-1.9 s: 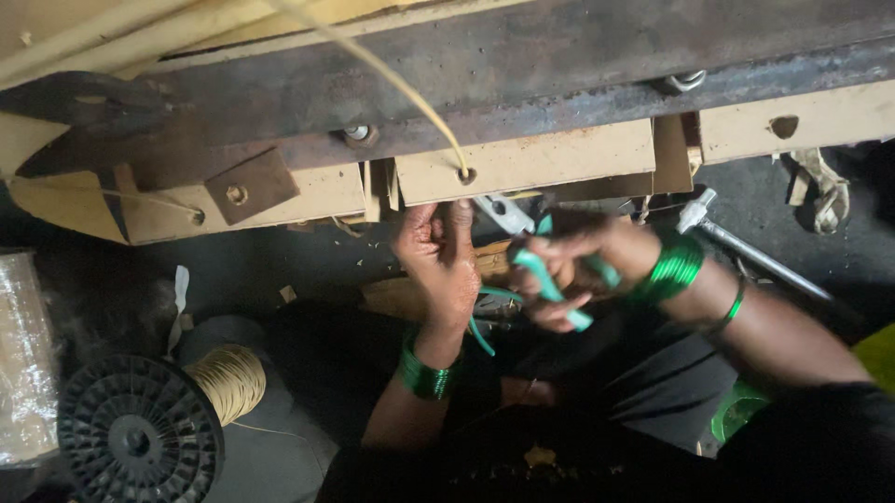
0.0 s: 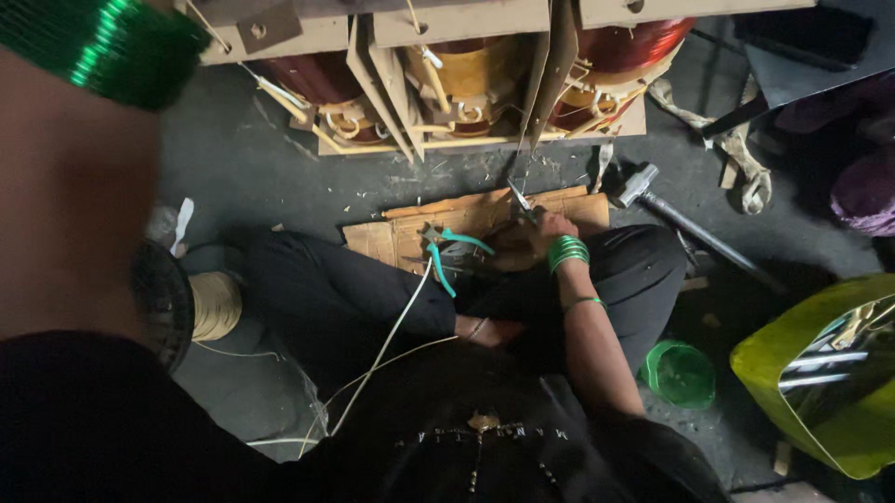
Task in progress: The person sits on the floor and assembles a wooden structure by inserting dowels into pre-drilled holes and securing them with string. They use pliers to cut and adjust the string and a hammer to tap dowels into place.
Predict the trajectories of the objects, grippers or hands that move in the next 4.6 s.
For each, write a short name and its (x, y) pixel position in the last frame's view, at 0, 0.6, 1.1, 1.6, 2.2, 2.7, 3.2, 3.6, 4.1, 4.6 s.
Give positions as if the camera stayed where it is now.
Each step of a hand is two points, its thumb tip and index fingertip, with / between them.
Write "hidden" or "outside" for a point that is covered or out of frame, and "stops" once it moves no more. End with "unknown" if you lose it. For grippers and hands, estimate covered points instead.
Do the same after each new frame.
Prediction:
teal-handled long-nose pliers: (529, 207) (540, 202) (536, 203) (547, 208) stops
white insulated wire: (385, 342) (385, 342) (396, 342) (418, 262) (401, 301) (430, 278) (433, 284) (434, 282) (434, 278) (432, 268)
right hand: (514, 217)/(534, 208) (538, 205)/(556, 194) (539, 214)/(566, 191) (492, 263)/(496, 239) (486, 276)/(482, 260) (608, 101)/(633, 81) unknown

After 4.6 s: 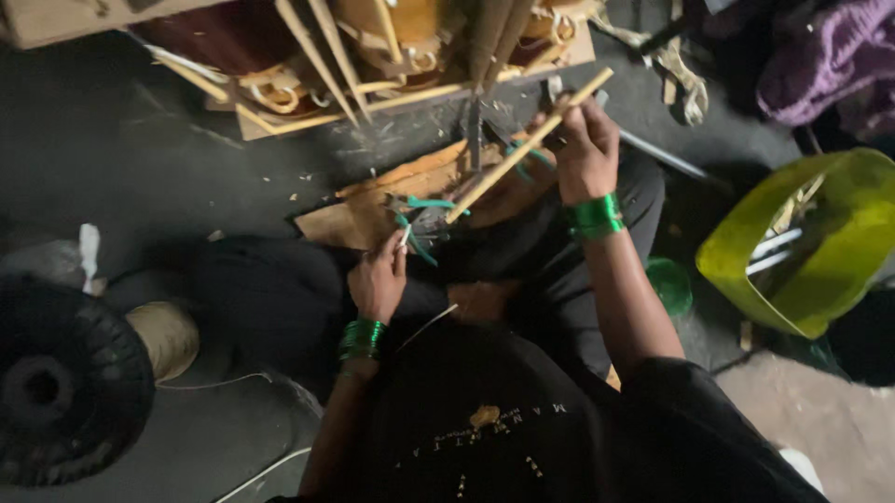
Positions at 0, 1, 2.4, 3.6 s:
teal-handled wire cutters: (414, 215) hidden (446, 173) (418, 229)
white insulated wire: (404, 238) hidden (376, 302) (376, 302)
short tan dowel-like tube: (530, 144) (433, 200) (311, 268) (327, 291)
left hand: (403, 247)/(401, 230) (404, 225)/(400, 223) (342, 209)/(333, 200) (372, 222)/(369, 225)
right hand: (561, 114)/(548, 112) (476, 168)/(464, 173) (434, 186)/(428, 190) (411, 246)/(410, 220)

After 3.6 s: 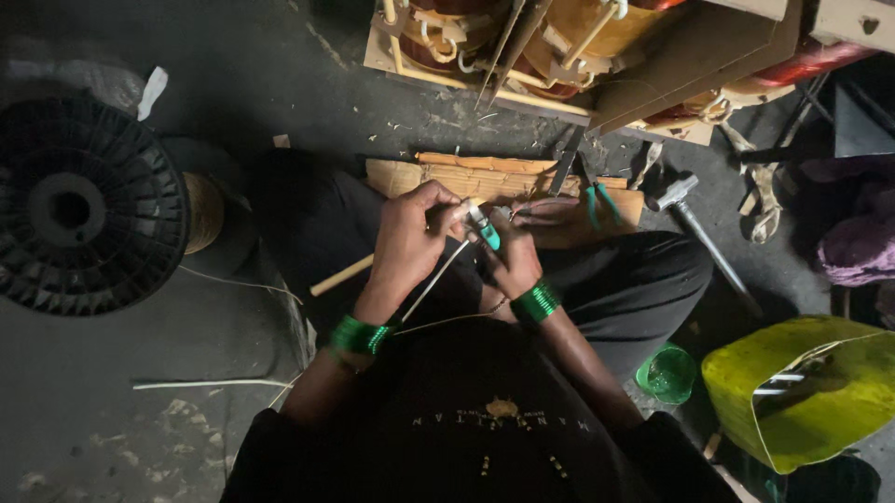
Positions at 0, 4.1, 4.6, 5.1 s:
teal-handled wire cutters: (484, 228) (509, 173) stops
short tan dowel-like tube: (392, 250) hidden outside outside
left hand: (464, 206)/(459, 207) outside outside outside

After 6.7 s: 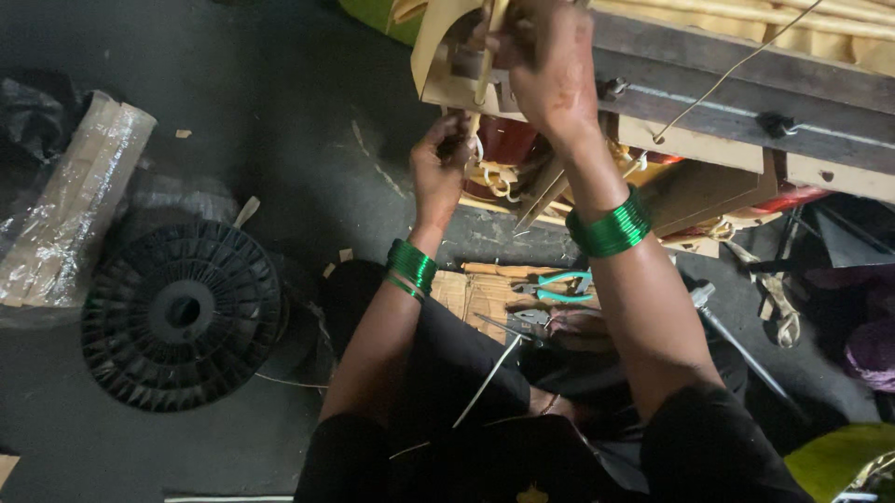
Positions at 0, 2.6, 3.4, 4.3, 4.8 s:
short tan dowel-like tube: (488, 59) (764, 208) stops
long tan dowel-like tube: hidden hidden (803, 297) (790, 283) (802, 286)
left hand: (474, 141)/(467, 117) (578, 331)/(586, 313) (647, 281)/(665, 248) (598, 255)/(594, 236) (605, 244)/(604, 233)

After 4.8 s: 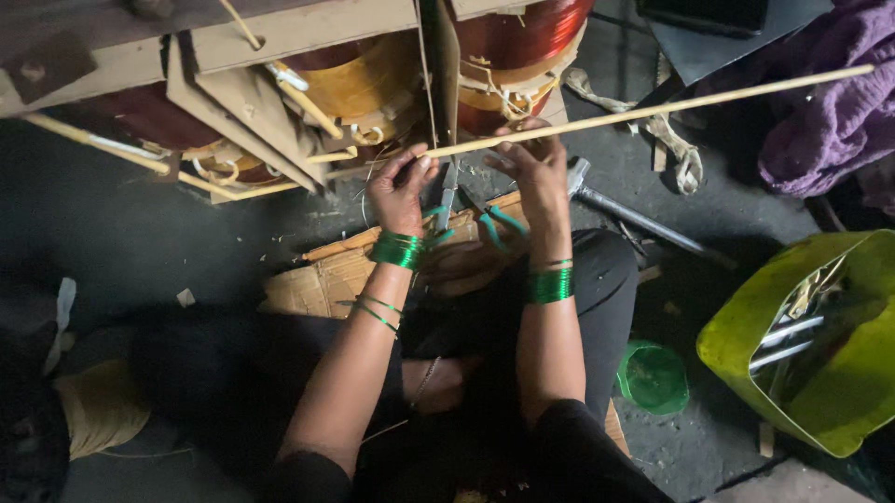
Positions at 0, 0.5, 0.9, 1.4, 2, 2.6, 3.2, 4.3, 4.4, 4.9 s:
teal-handled wire cutters: (435, 228) (435, 228) (435, 228) (435, 228) (435, 228) (435, 228) (435, 228) (435, 228) (435, 228) (390, 276)
long tan dowel-like tube: (649, 110) (641, 115) (640, 112) (649, 107) (674, 81) (521, 34) (526, 14) (331, 295) (328, 281) (352, 257)
left hand: (425, 160)/(420, 147) (423, 160)/(419, 148) (417, 165)/(412, 148) (457, 154)/(482, 137) (462, 150)/(488, 145) (471, 142)/(477, 137) (512, 87)/(527, 72) (315, 311)/(301, 304) (325, 290)/(307, 285) (343, 269)/(324, 263)
right hand: (511, 144)/(522, 123) (507, 144)/(518, 126) (503, 142)/(518, 123) (502, 141)/(517, 122) (499, 142)/(523, 118) (491, 147)/(519, 98) (493, 139)/(507, 96) (420, 233)/(413, 202) (421, 238)/(422, 208) (376, 300)/(378, 267)

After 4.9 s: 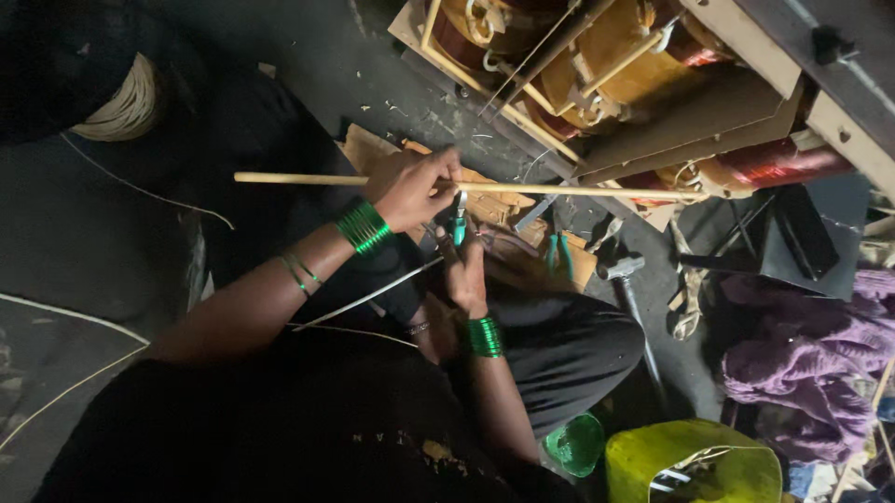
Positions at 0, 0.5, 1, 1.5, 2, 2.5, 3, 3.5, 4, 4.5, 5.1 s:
teal-handled wire cutters: (460, 224) (456, 224) (445, 232) (447, 228) (471, 210) stops
long tan dowel-like tube: (464, 186) (467, 192) (444, 201) (333, 187) (403, 181) (392, 216) stops
thin beige wire: (357, 331) (357, 331) (357, 331) (357, 331) (357, 331) (357, 331) (330, 341) (452, 247) (445, 245) (443, 229) (422, 246)
left hand: (456, 189)/(450, 171) (454, 193)/(453, 169) (437, 203)/(448, 188) (444, 196)/(462, 175) (467, 266)/(467, 266) (322, 254)/(330, 235) (369, 355)/(377, 341) (456, 246)/(478, 249) (463, 231)/(491, 211) (456, 225)/(484, 205) (440, 223)/(469, 205)
right hand: (439, 232)/(454, 208) (434, 231)/(454, 204) (424, 237)/(430, 224) (427, 231)/(436, 227) (505, 218)/(509, 210) (473, 240)/(474, 238) (529, 250)/(531, 242) (542, 230)/(549, 227) (530, 243)/(527, 241) (518, 250)/(536, 238) (475, 245)/(488, 236)

